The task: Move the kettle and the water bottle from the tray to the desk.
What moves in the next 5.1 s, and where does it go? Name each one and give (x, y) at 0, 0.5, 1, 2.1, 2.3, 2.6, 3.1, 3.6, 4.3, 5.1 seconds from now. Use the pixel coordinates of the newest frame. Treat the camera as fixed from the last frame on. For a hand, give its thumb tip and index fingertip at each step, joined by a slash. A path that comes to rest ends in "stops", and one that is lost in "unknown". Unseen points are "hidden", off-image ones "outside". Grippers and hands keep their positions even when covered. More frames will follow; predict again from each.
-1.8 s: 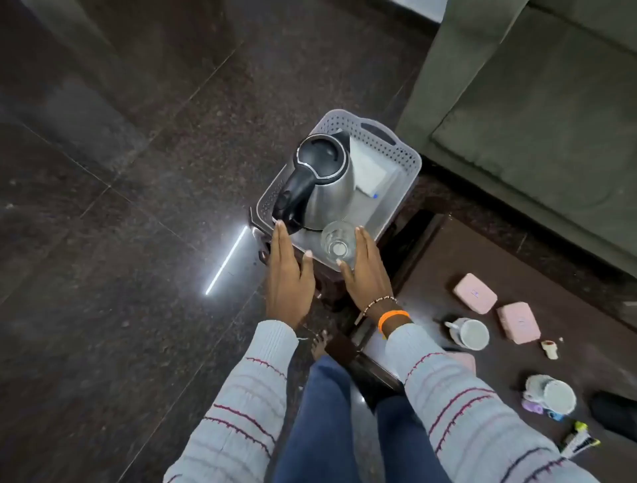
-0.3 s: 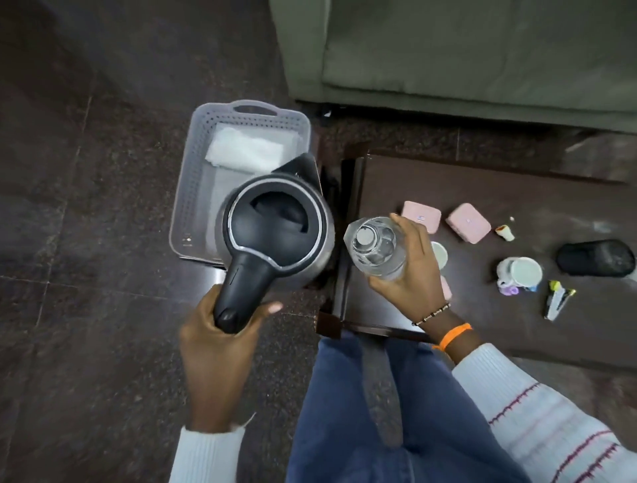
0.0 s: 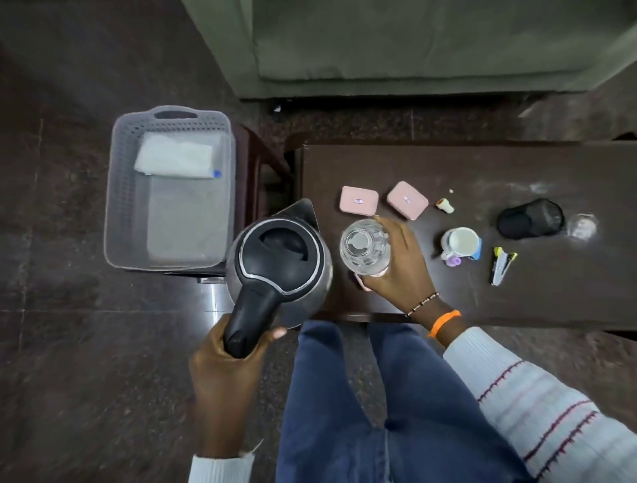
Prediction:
steel kettle with black lid and handle: (279, 271) (393, 291) (422, 297) (435, 295) (438, 294) (438, 294) (442, 296) (443, 300) (438, 303) (443, 305)
clear glass water bottle: (364, 247) (422, 254) stops
left hand: (284, 337)/(259, 316) (406, 343)/(367, 339) (430, 346)/(394, 350) (441, 328)/(415, 337) (444, 324)/(419, 334) (448, 317)/(419, 328) (452, 314)/(429, 322) (455, 316)/(428, 323) (448, 316)/(422, 327) (453, 317)/(427, 331)
right hand: (359, 271)/(374, 222) (419, 272)/(429, 233) (415, 266)/(422, 232) (437, 275)/(438, 241) (439, 273)/(437, 240) (439, 273)/(437, 240) (442, 274)/(437, 241) (447, 274)/(438, 240) stops

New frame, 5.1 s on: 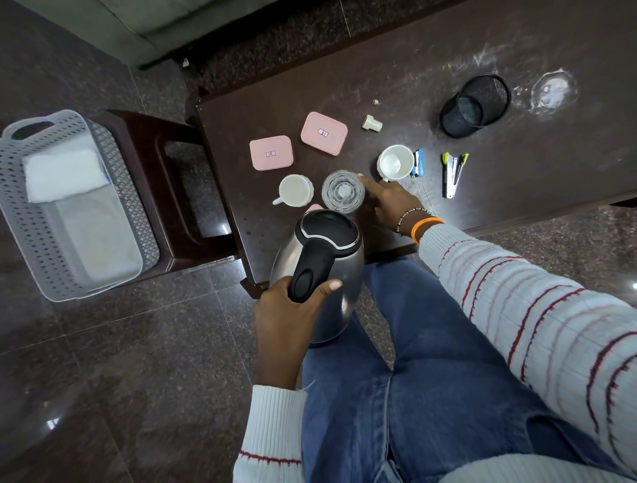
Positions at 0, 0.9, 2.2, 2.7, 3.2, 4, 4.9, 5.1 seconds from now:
left hand: (338, 279)/(310, 303) (337, 277)/(312, 301) (342, 276)/(317, 302) (342, 277)/(316, 301) (340, 272)/(314, 299) (339, 271)/(312, 298) (346, 267)/(319, 293) (345, 268)/(319, 294)

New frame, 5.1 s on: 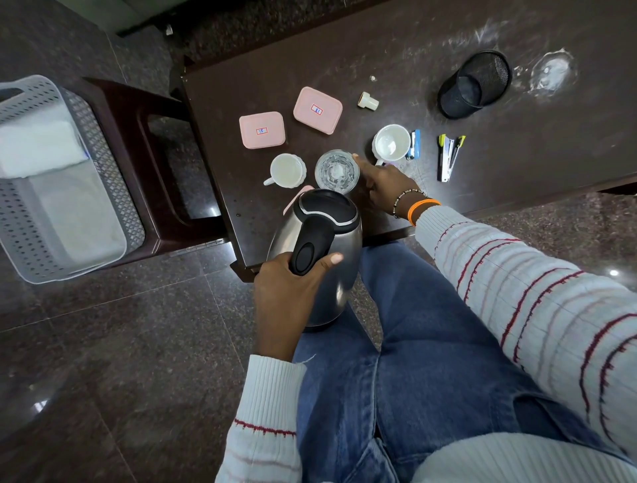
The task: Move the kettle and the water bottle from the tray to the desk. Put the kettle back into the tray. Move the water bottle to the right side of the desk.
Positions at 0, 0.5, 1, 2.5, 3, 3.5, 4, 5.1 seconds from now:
steel kettle with black lid and handle: (316, 254) (315, 253) (315, 252) (312, 248) (303, 237) (187, 247) (23, 217) (58, 214)
left hand: (340, 250)/(312, 276) (337, 248)/(311, 277) (338, 246)/(311, 276) (328, 253)/(301, 280) (294, 281)/(271, 299) (125, 355)/(93, 379) outside (9, 276)/outside
right hand: (374, 187)/(356, 153) (377, 187)/(356, 152) (376, 186)/(355, 153) (378, 187)/(354, 154) (348, 181)/(336, 172) (210, 225)/(191, 223) (104, 241)/(93, 228) (120, 242)/(115, 232)

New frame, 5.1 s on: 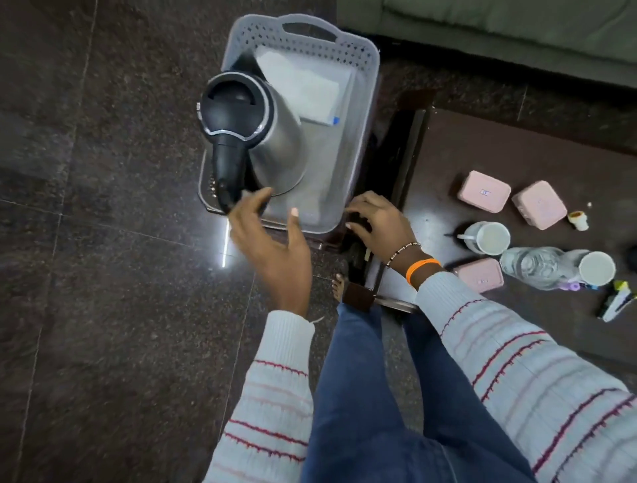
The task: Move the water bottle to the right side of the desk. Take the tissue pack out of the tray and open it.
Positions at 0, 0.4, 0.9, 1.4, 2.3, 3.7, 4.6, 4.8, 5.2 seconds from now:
clear glass water bottle: (538, 267) (538, 267) (530, 266) (610, 248) (616, 220) stops
clear tissue bag with blue zipper: (304, 90) (304, 90) (304, 90) (304, 90) (304, 90) (304, 90) (348, 83) (401, 155) (527, 255)
left hand: (297, 211)/(272, 193) (487, 263)/(499, 255) (572, 294)/(578, 291) (613, 262)/(627, 261) outside (334, 203)/(337, 192) (333, 176)/(341, 173) (396, 180)/(404, 181) (526, 265)/(523, 255)
right hand: (351, 224)/(347, 211) (487, 261)/(490, 254) (540, 294)/(543, 246) (614, 272)/outside (616, 241)/outside (344, 157)/(339, 144) (374, 110)/(371, 106) (443, 173)/(434, 171) (566, 280)/(550, 283)

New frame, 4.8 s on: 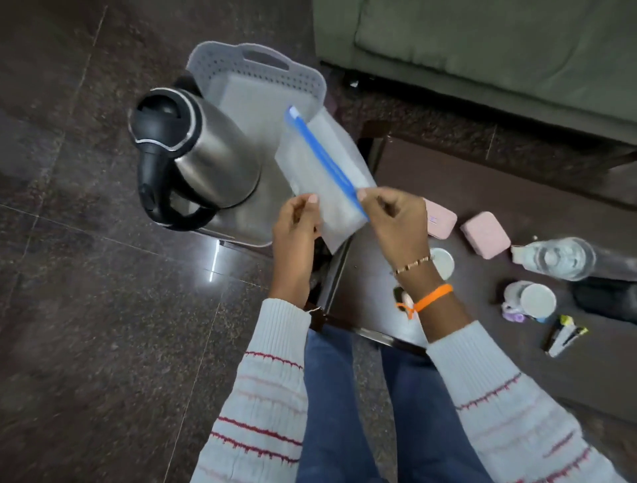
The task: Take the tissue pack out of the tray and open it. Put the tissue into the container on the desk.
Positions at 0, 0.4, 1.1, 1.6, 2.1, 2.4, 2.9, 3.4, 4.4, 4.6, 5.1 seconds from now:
clear tissue bag with blue zipper: (324, 174) (432, 275) (567, 311) (581, 307) (600, 333) (623, 365) (630, 370) (599, 372) (626, 334) (628, 354) outside
left hand: (313, 197)/(320, 198) (441, 289)/(438, 278) (574, 325)/(587, 322) (559, 317)/(561, 302) (603, 339)/(615, 328) (606, 345)/(619, 332) (617, 348)/(621, 335) (588, 350)/(597, 345) outside/(635, 343) outside/(622, 365) outside
right hand: (361, 194)/(353, 191) (476, 305)/(462, 308) (580, 314)/(576, 311) outside/(634, 318) (571, 365)/(554, 355) (561, 377)/(543, 359) (557, 368)/(541, 338) (562, 345)/(544, 330) outside outside outside

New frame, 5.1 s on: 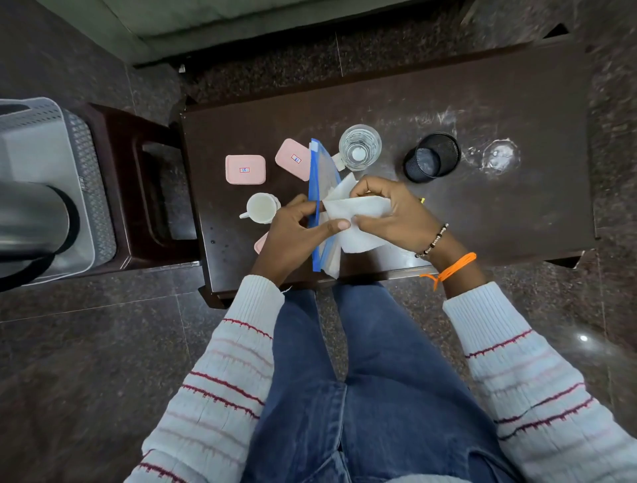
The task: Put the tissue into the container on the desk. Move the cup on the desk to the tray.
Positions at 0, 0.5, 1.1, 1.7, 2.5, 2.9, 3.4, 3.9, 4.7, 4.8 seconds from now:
clear tissue bag with blue zipper: (323, 204) (320, 209) (356, 208) (369, 212) (363, 240) (354, 270) (354, 263) (359, 244) stops
white folded tissue: (355, 217) (350, 222) (450, 159) (429, 155) (437, 155) (437, 155) (437, 155) (437, 155) (404, 141) (404, 141)
black mesh pen holder: (432, 157) (432, 157) (432, 157) (432, 157) (432, 157) (432, 157) (432, 157) (432, 157) (402, 143) (402, 144)
left hand: (344, 217)/(339, 196) (335, 215)/(335, 215) (367, 215)/(367, 210) (380, 212)/(380, 211) (350, 214)/(327, 193) (325, 255)/(319, 218) (316, 242)/(311, 241) (363, 223)/(366, 224) (360, 179)/(344, 152) (359, 180)/(344, 151)
right hand: (354, 220)/(350, 212) (349, 217)/(353, 196) (464, 161)/(459, 149) (437, 152)/(432, 150) (385, 245)/(378, 244) (382, 262)/(414, 223) (380, 251)/(390, 253) (454, 172)/(445, 178) (419, 159)/(412, 163) (420, 157)/(413, 162)

